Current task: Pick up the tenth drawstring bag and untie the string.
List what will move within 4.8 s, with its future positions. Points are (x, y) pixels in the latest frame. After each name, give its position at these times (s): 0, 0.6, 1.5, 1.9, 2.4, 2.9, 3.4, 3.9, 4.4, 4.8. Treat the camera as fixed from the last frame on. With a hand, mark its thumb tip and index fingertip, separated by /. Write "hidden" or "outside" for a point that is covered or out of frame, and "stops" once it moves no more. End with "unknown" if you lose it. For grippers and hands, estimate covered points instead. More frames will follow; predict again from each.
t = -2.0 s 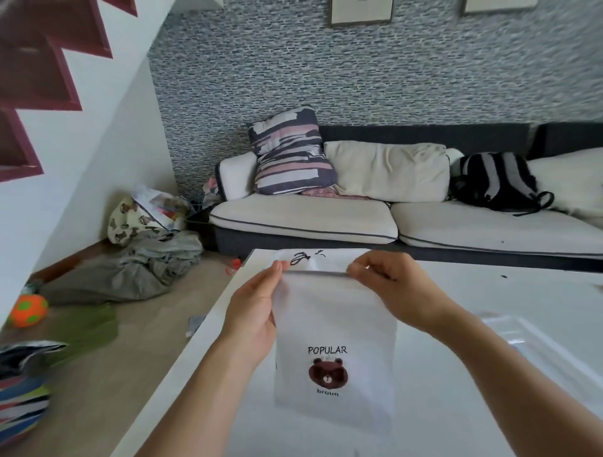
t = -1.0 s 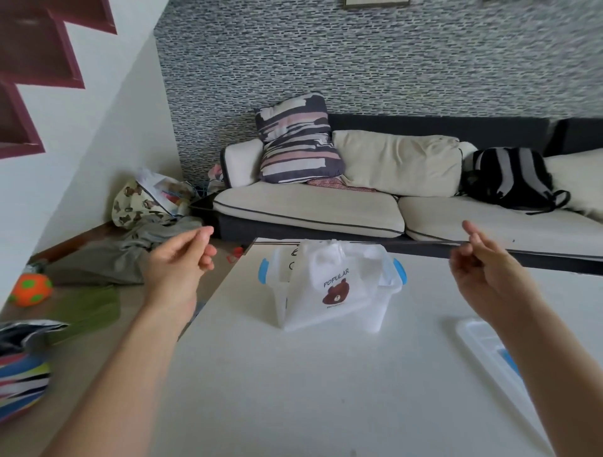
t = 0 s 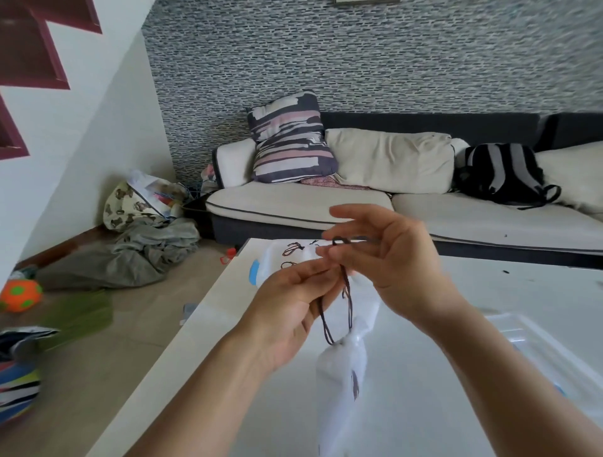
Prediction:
white bear-print drawstring bag: (341, 382) (329, 403) (311, 389) (306, 380) (330, 388) (327, 387) (307, 378) (312, 388) (312, 387) (315, 394)
left hand: (333, 276)/(349, 267) (348, 286)/(353, 274) (311, 267)/(322, 259) (310, 265)/(317, 256) (287, 254)/(297, 250) (295, 262)/(310, 263) (301, 268)/(315, 273) (304, 270)/(318, 275) (308, 261)/(319, 259) (300, 261)/(313, 264)
right hand: (331, 254)/(332, 216) (345, 265)/(343, 254) (328, 269)/(325, 273) (319, 301)/(320, 304) (321, 293)/(319, 299) (322, 279)/(323, 290) (326, 269)/(331, 281) (331, 267)/(335, 278) (335, 302)/(338, 311) (317, 315)/(322, 325)

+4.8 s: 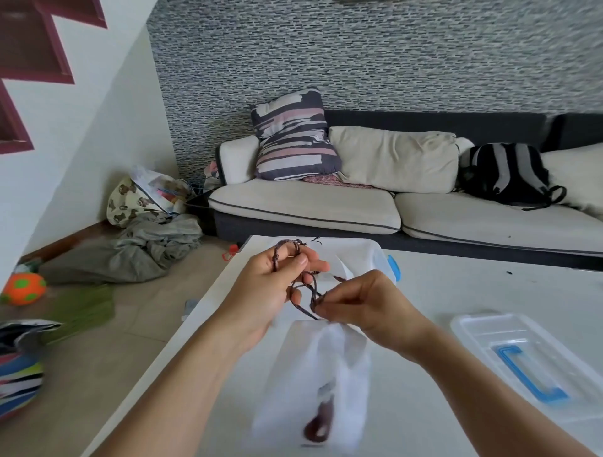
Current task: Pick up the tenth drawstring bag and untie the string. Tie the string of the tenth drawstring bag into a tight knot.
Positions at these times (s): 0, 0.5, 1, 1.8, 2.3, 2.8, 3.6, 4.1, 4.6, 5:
white bear-print drawstring bag: (316, 391) (339, 394) (319, 365) (333, 393) (328, 299) (326, 341) (341, 364) (330, 348) (348, 369) (365, 371)
left hand: (302, 258)/(315, 261) (303, 253)/(317, 256) (303, 254)/(317, 257) (301, 257)/(315, 255) (240, 253)/(243, 246) (266, 284)/(270, 257) (318, 288)/(315, 316) (311, 268)/(327, 280) (312, 269)/(336, 280) (320, 278)/(333, 306)
right hand: (318, 312)/(323, 322) (318, 304)/(317, 285) (319, 301)/(315, 308) (334, 271)/(313, 270) (408, 241)/(419, 250) (332, 321)/(366, 325) (330, 309)/(353, 322) (333, 302)/(343, 318) (330, 279)/(334, 292) (317, 285)/(311, 281)

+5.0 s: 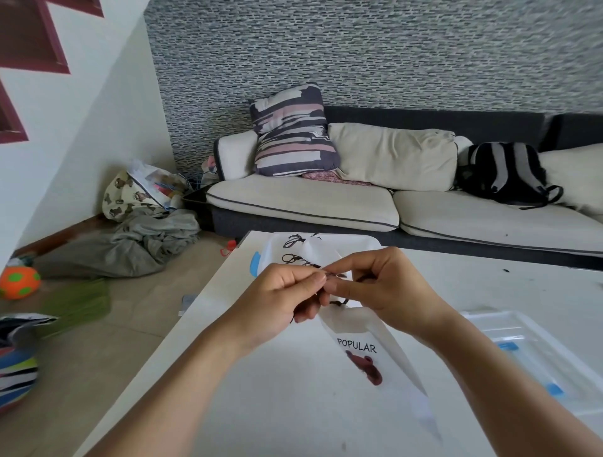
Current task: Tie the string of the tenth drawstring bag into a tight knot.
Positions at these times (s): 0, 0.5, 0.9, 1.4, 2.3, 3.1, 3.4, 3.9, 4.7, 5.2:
white bear-print drawstring bag: (367, 366) (360, 368) (350, 350) (351, 360) (342, 362) (348, 349) (330, 383) (331, 380) (368, 350) (369, 359)
left hand: (322, 273)/(335, 300) (322, 269)/(341, 282) (322, 275)/(342, 286) (323, 285)/(340, 284) (319, 273)/(319, 240) (328, 275)/(344, 271) (334, 273)/(347, 294) (334, 286)/(350, 293) (316, 273)/(331, 294) (320, 276)/(335, 294)
right hand: (319, 279)/(314, 276) (338, 271)/(335, 276) (344, 267)/(343, 269) (350, 263)/(349, 262) (320, 277)/(318, 288) (328, 264)/(329, 297) (337, 265)/(335, 296) (334, 264)/(347, 294) (353, 281)/(356, 294) (340, 276)/(335, 290)

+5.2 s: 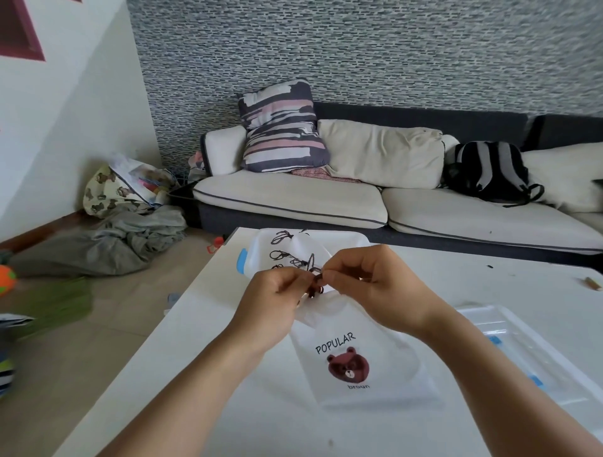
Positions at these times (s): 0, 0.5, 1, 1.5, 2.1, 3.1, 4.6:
white bear-print drawstring bag: (356, 356) (358, 359) (362, 360) (359, 363) (340, 371) (329, 362) (335, 355)
left hand: (307, 272)/(322, 291) (318, 286)/(330, 305) (311, 279)/(316, 301) (302, 298)/(326, 300) (292, 296)/(304, 312) (302, 285)/(312, 305) (303, 277)/(313, 291)
right hand: (327, 273)/(321, 287) (319, 271)/(324, 275) (326, 280)/(323, 267) (325, 290)/(304, 286) (307, 290)/(301, 282) (303, 287)/(313, 276) (307, 282)/(316, 272)

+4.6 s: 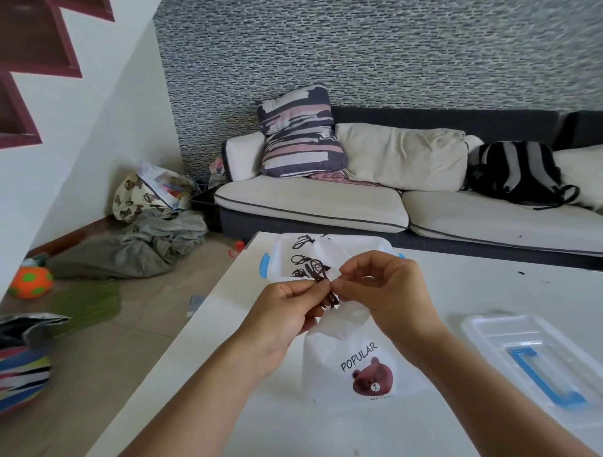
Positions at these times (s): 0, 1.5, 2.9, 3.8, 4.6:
white bear-print drawstring bag: (363, 363) (364, 364) (346, 388) (340, 387) (353, 362)
left hand: (328, 282)/(339, 297) (326, 282)/(334, 303) (326, 277)/(331, 291) (310, 270)/(303, 303) (314, 280)/(320, 306)
right hand: (334, 287)/(342, 278) (330, 298)/(333, 284) (324, 304)/(317, 293) (324, 285)/(308, 281) (335, 286)/(331, 281)

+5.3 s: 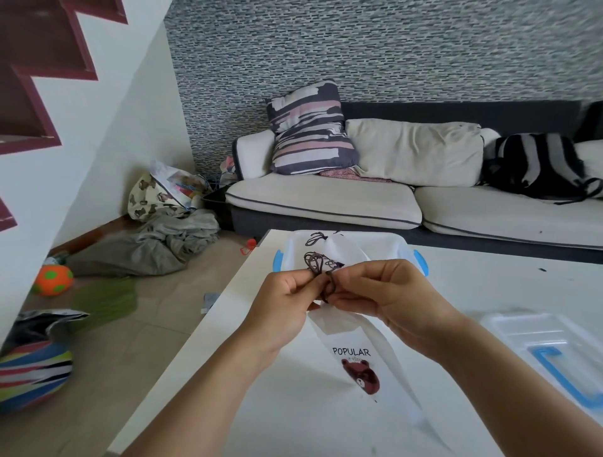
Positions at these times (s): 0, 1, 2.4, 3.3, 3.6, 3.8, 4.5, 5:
white bear-print drawstring bag: (366, 372) (371, 357) (374, 364) (358, 394) (369, 395) (372, 389) (390, 383) (377, 385)
left hand: (323, 276)/(336, 292) (330, 280)/(330, 302) (326, 275)/(345, 275) (333, 279)/(352, 279) (337, 278)/(356, 270) (337, 279)/(353, 279) (323, 268)/(340, 261) (332, 272)/(346, 281)
right hand: (342, 280)/(330, 284) (339, 294)/(339, 285) (335, 292)/(341, 290) (337, 305)/(330, 289) (340, 298)/(350, 303) (350, 291)/(364, 292) (346, 269)/(327, 276) (344, 283)/(338, 283)

